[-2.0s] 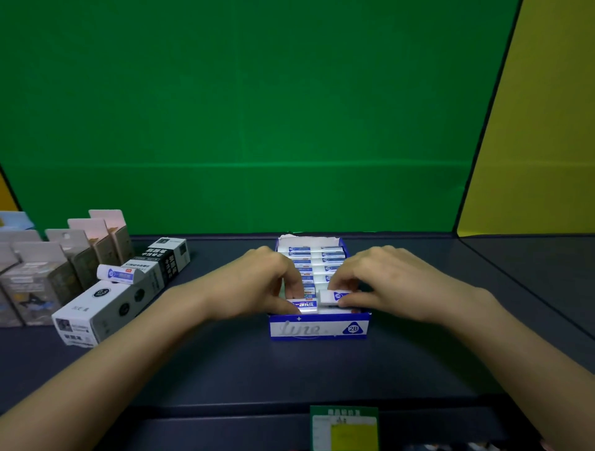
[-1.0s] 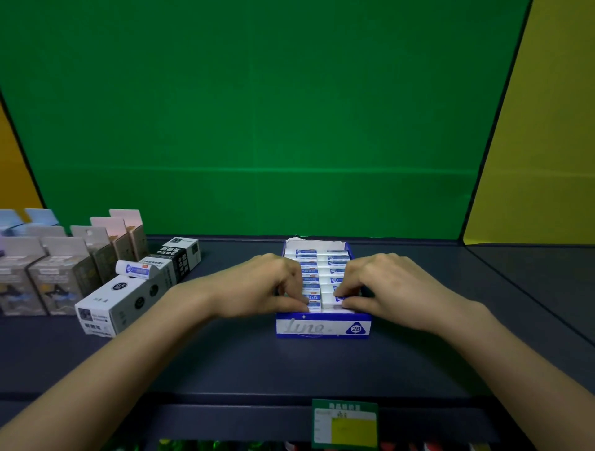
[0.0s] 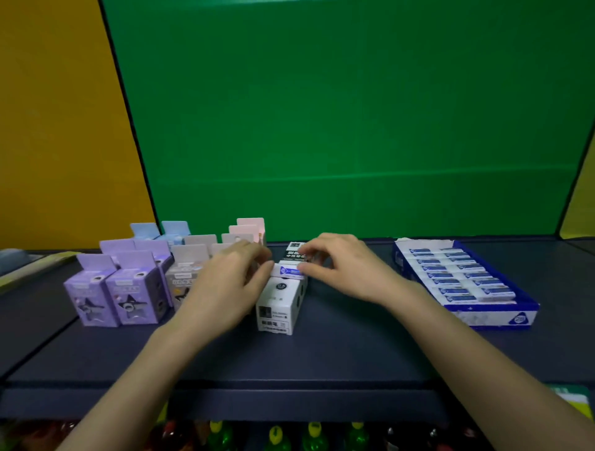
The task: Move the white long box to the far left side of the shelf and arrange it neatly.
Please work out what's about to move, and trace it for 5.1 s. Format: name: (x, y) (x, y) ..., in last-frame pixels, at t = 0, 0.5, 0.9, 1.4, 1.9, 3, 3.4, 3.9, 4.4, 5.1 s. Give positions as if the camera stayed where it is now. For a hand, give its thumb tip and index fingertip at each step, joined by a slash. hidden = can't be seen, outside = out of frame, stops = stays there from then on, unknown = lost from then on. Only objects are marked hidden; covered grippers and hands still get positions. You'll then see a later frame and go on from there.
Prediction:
white eraser with blue label: (291, 271) (338, 249) (373, 261) (432, 250) (519, 278) hidden hidden hidden hidden hidden
long white box with black band: (286, 288) (290, 288) (296, 288) (330, 245) (386, 252) (365, 248) (8, 343) hidden outside outside
left hand: (273, 256)/(273, 253) (310, 259)/(288, 250) (307, 280)/(289, 272) (359, 243)/(322, 222) (427, 244)/(385, 224) (431, 248)/(369, 216) (108, 325)/(12, 255) unknown
right hand: (297, 264)/(296, 252) (331, 253)/(335, 250) (365, 263)/(365, 262) (423, 253)/(415, 249) (515, 282)/(495, 273) (469, 284)/(448, 281) (299, 339)/(285, 328) outside outside outside

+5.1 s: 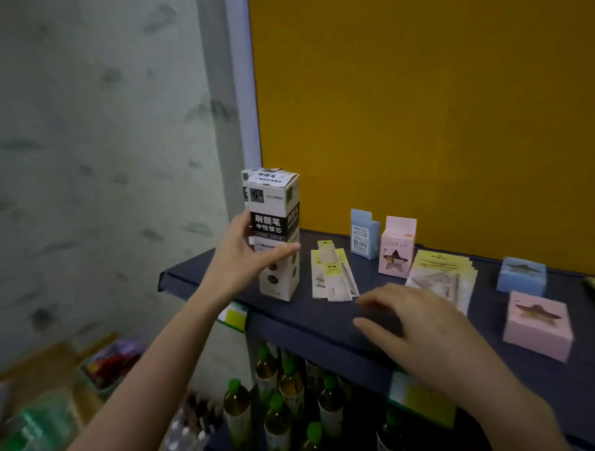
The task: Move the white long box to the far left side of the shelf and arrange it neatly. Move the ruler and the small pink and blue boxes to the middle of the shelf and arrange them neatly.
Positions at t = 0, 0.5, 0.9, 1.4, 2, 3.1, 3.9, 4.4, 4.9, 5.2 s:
long white box with black band: (276, 237) (288, 220) (299, 219) stops
triangle ruler packet: (331, 276) (331, 276) (331, 276) (331, 276) (332, 274) (313, 282) (427, 259) (436, 276) (437, 284) (437, 285)
straight ruler packet: (333, 271) (333, 271) (333, 271) (334, 274) (354, 265) (349, 278) outside outside outside outside
left hand: (299, 244)/(276, 207) (298, 221)/(285, 202) (304, 214)/(288, 208) (295, 226)/(275, 213) (314, 275)/(309, 270) (309, 297)/(307, 260) (425, 258)/(419, 252) (438, 269)/(415, 268) (441, 271)/(412, 264) (441, 271)/(417, 260)
right hand: (348, 311)/(343, 292) (310, 266)/(320, 263) (315, 260)/(329, 255) (315, 276)/(343, 276) (340, 266)/(357, 271) (341, 283)/(334, 285) outside outside outside outside

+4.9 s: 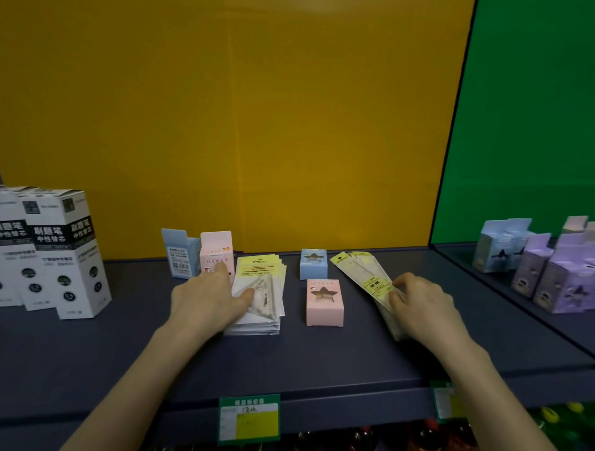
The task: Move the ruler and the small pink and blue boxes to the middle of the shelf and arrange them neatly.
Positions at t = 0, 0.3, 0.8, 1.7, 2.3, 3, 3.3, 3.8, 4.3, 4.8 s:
small blue star-window box: (182, 255) (182, 255) (182, 255) (182, 255) (184, 254) (270, 223) (427, 263) (534, 242) (522, 218) (519, 236)
small pink star-window box: (217, 256) (217, 256) (217, 256) (217, 256) (213, 265) (341, 241) (527, 275) outside outside outside
left hand: (254, 280)/(228, 279) (254, 280)/(233, 273) (255, 278)/(235, 271) (175, 249)/(159, 228) (202, 257)/(173, 245) (275, 222)/(249, 163) (445, 266)/(401, 201) (536, 253)/(535, 206) (511, 232)/(532, 202) (511, 234)/(528, 215)
right hand: (392, 283)/(392, 278) (398, 282)/(400, 273) (399, 293)/(405, 284) (249, 247)/(253, 221) (205, 267)/(214, 238) (335, 245)/(346, 216) (528, 279)/(528, 249) outside outside outside

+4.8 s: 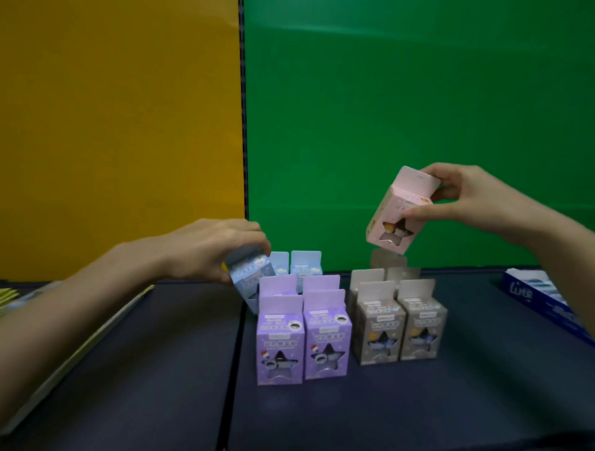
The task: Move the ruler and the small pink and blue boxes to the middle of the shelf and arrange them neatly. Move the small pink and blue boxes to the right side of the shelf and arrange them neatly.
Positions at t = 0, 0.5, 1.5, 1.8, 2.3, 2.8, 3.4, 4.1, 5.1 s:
small blue star-window box: (251, 277) (255, 284) (272, 274) (270, 275) (272, 274) (269, 279) stops
small pink star-window box: (401, 213) (385, 231) (346, 265) (344, 272) (347, 272) (352, 261) stops
small blue star-window box: (51, 301) (51, 301) (51, 301) (51, 301) (51, 301) (51, 301) (51, 301) (51, 301) (45, 284)
left hand: (242, 274)/(270, 250) (258, 301)/(285, 276) (277, 273)/(273, 275) (276, 273)/(265, 274) (276, 271)/(270, 266) (260, 257)/(262, 257) (8, 258)/(24, 258) outside outside
right hand: (404, 215)/(401, 191) (389, 229)/(385, 210) (350, 263)/(344, 245) (350, 271)/(343, 254) (355, 270)/(347, 255) (351, 249)/(343, 235) (167, 248)/(165, 246) (33, 288)/(60, 279) (23, 293)/(54, 266)

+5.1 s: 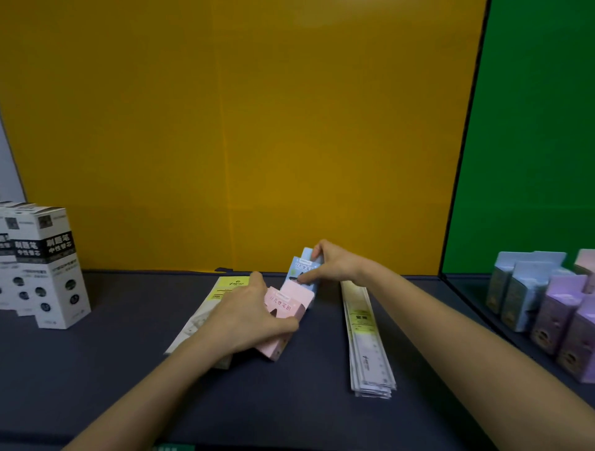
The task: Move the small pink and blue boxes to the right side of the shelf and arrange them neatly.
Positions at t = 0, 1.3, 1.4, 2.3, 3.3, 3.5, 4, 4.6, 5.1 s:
small pink star-window box: (585, 261) (585, 261) (585, 261) (585, 261) (585, 261) (585, 261) (585, 261) (585, 261) outside
small pink star-window box: (281, 318) (516, 218) (526, 217) (529, 218) outside outside outside outside outside
small blue star-window box: (303, 273) outside outside (563, 268) stops
left hand: (299, 316)/(268, 298) outside/(582, 185) outside (594, 210)/(573, 189) outside outside outside outside/(591, 236) (587, 253)/(576, 250)
right hand: (295, 281)/(312, 258) outside outside (583, 277)/(560, 265) outside outside outside outside outside

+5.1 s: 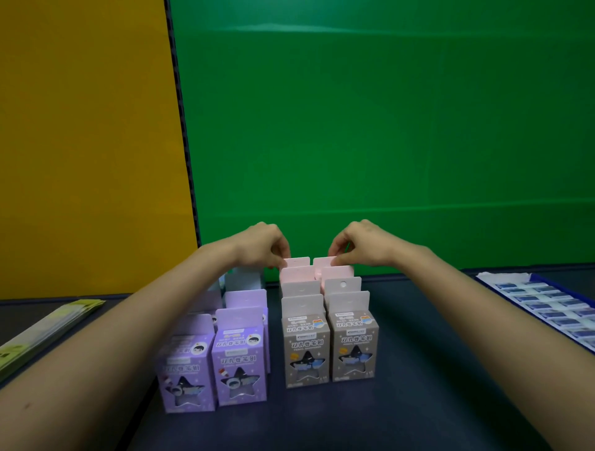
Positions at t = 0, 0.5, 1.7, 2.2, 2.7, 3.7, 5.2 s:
small blue star-window box: (202, 289) (202, 289) (202, 289) (202, 289) (202, 289) (202, 286) (184, 291)
small blue star-window box: (244, 281) (244, 281) (244, 281) (244, 281) (244, 281) (243, 283) (225, 285)
left hand: (286, 261)/(287, 257) (289, 271)/(290, 267) (311, 301)/(303, 300) (296, 299)/(292, 297) (197, 266)/(203, 257) (199, 281)/(202, 276) (175, 335)/(181, 319)
right hand: (330, 262)/(328, 256) (342, 273)/(338, 267) (351, 303)/(349, 295) (338, 300)/(339, 293) (249, 255)/(246, 246) (236, 282)/(240, 274) (228, 321)/(234, 310)

